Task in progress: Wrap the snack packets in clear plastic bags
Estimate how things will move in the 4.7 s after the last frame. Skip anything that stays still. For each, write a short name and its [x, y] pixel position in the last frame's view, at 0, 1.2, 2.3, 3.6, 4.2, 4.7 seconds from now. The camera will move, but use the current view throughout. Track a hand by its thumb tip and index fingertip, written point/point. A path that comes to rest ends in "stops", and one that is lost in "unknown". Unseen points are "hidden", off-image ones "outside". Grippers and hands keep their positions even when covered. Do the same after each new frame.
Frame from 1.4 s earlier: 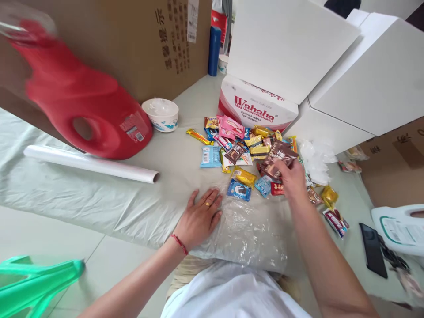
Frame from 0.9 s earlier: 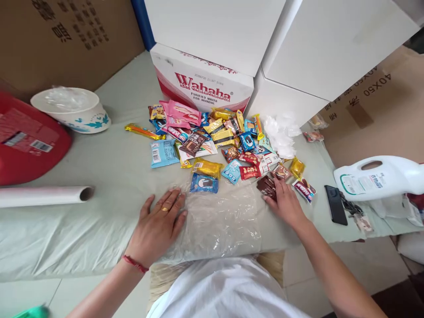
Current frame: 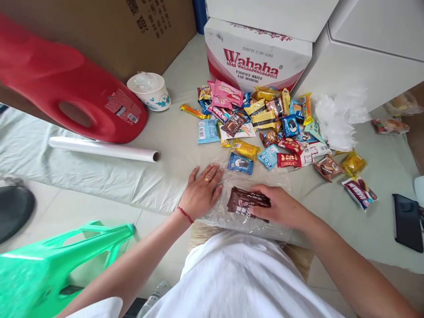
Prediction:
brown chocolate snack packet: [248, 203] [245, 194] [246, 195] [252, 195] [244, 194] [242, 194]
clear plastic wrap: [248, 210] [242, 204] [245, 201] [251, 191] [247, 195] [243, 194]
left hand: [221, 187]/[224, 171] [215, 185]/[221, 170] [201, 205]/[206, 205] [244, 192]/[248, 192] [229, 195]/[225, 198] [227, 182]/[232, 157]
right hand: [249, 208]/[246, 196] [248, 204]/[245, 181] [285, 216]/[279, 217] [259, 180]/[256, 181] [248, 209]/[240, 210] [249, 209]/[241, 210]

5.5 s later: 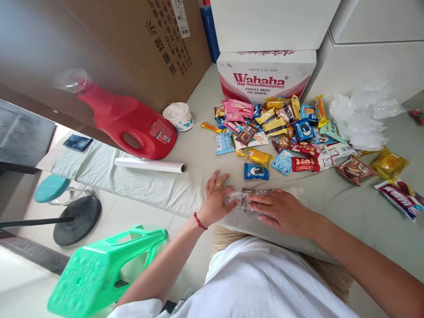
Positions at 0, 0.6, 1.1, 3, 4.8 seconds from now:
brown chocolate snack packet: [253, 198] [261, 195] [266, 200] outside outside
clear plastic wrap: [250, 199] [261, 195] [268, 201] outside outside
left hand: [234, 201]/[233, 194] [253, 195]/[254, 203] [259, 204]/[249, 197] [226, 200]/[226, 199] [281, 171]/[276, 175]
right hand: [259, 216]/[249, 209] [272, 200]/[263, 196] [285, 202]/[282, 203] [397, 119]/[394, 126] [300, 170]/[297, 172]

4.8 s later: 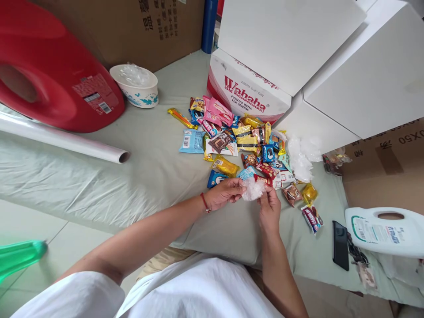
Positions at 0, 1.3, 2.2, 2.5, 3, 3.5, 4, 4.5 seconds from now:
clear plastic wrap: [253, 189] [257, 193] [247, 196] [241, 190] [260, 207] [270, 225] [267, 202] [237, 237]
left hand: [249, 189]/[241, 190] [248, 194]/[241, 184] [240, 175]/[233, 186] [240, 176]/[235, 185] [248, 192]/[241, 173] [268, 208]/[261, 212] [266, 200]/[263, 201] [218, 197]/[212, 200]
right hand: [262, 190]/[258, 190] [259, 199]/[257, 198] [278, 203]/[277, 201] [256, 199]/[260, 192] [282, 197]/[282, 202] [303, 204]/[297, 202] [279, 204]/[272, 202] [281, 231]/[274, 233]

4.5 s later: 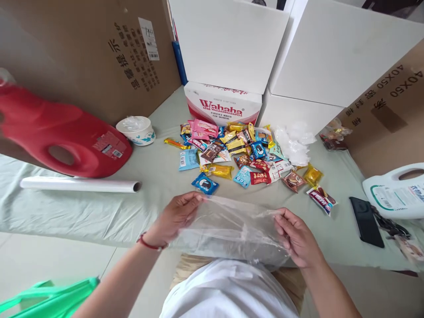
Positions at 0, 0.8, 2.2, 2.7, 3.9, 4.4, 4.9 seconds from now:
clear plastic wrap: [235, 228] [242, 224] [251, 222] [252, 222] [246, 228] [247, 231] [247, 226]
red snack packets: [260, 172] [260, 172] [261, 164] [261, 166] [243, 211] [246, 211] [242, 211]
left hand: [208, 196]/[208, 202] [215, 243]/[223, 226] [235, 200]/[238, 190] [236, 201]/[239, 189] [233, 197]/[239, 187] stops
right hand: [274, 213]/[274, 219] [270, 200]/[272, 209] [267, 159]/[264, 152] [260, 166]/[259, 156] [246, 215]/[243, 202] [256, 200]/[252, 201] [247, 229]/[242, 223]

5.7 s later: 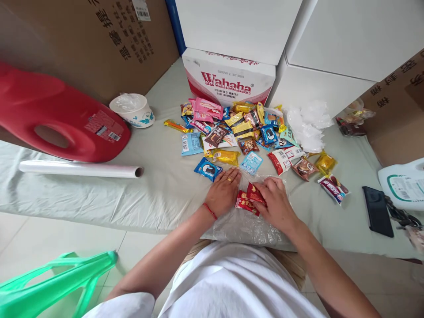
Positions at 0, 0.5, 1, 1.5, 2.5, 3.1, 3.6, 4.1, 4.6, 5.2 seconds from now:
clear plastic wrap: [252, 221] [251, 219] [257, 220] [255, 217] [259, 213] [262, 212] [256, 211] [251, 213] [258, 213] [254, 209]
left hand: [237, 186]/[243, 174] [234, 186]/[242, 176] [234, 184]/[241, 174] [235, 185]/[241, 174] [228, 182]/[239, 174] [244, 203]/[250, 193] [234, 198]/[228, 171] [212, 222]/[217, 218] [248, 207]/[265, 205] [239, 207]/[254, 206]
right hand: [252, 201]/[250, 185] [254, 209]/[246, 193] [254, 210]/[248, 186] [259, 199]/[250, 183] [259, 172]/[255, 159] [253, 176]/[250, 178] [251, 211]/[243, 210] [254, 211]/[243, 212] [252, 212]/[242, 211] [258, 199]/[251, 198]

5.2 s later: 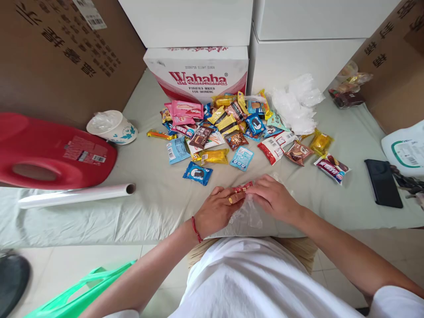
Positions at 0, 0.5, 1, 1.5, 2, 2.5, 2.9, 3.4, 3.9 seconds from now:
clear plastic wrap: [248, 205] [241, 194] [236, 198] [235, 199] [234, 199] [233, 199] [235, 198] [248, 199] [253, 194]
red snack packets: [242, 190] [235, 192] [235, 198] [232, 200] [231, 199] [234, 198] [235, 198] [248, 199] [250, 195]
left hand: [234, 206]/[249, 202] [241, 221]/[236, 205] [218, 208]/[219, 217] [215, 202]/[218, 202] [221, 206]/[219, 200] [225, 201]/[216, 196] [229, 197]/[223, 199] [245, 193]/[247, 199] [248, 200]/[242, 197]
right hand: [250, 195]/[244, 195] [240, 184]/[242, 187] [239, 185]/[241, 188] [233, 198]/[229, 199] [239, 205]/[231, 199] [241, 202]/[232, 201] [240, 202]/[232, 201] [251, 196]/[244, 197] [267, 192]/[265, 185]

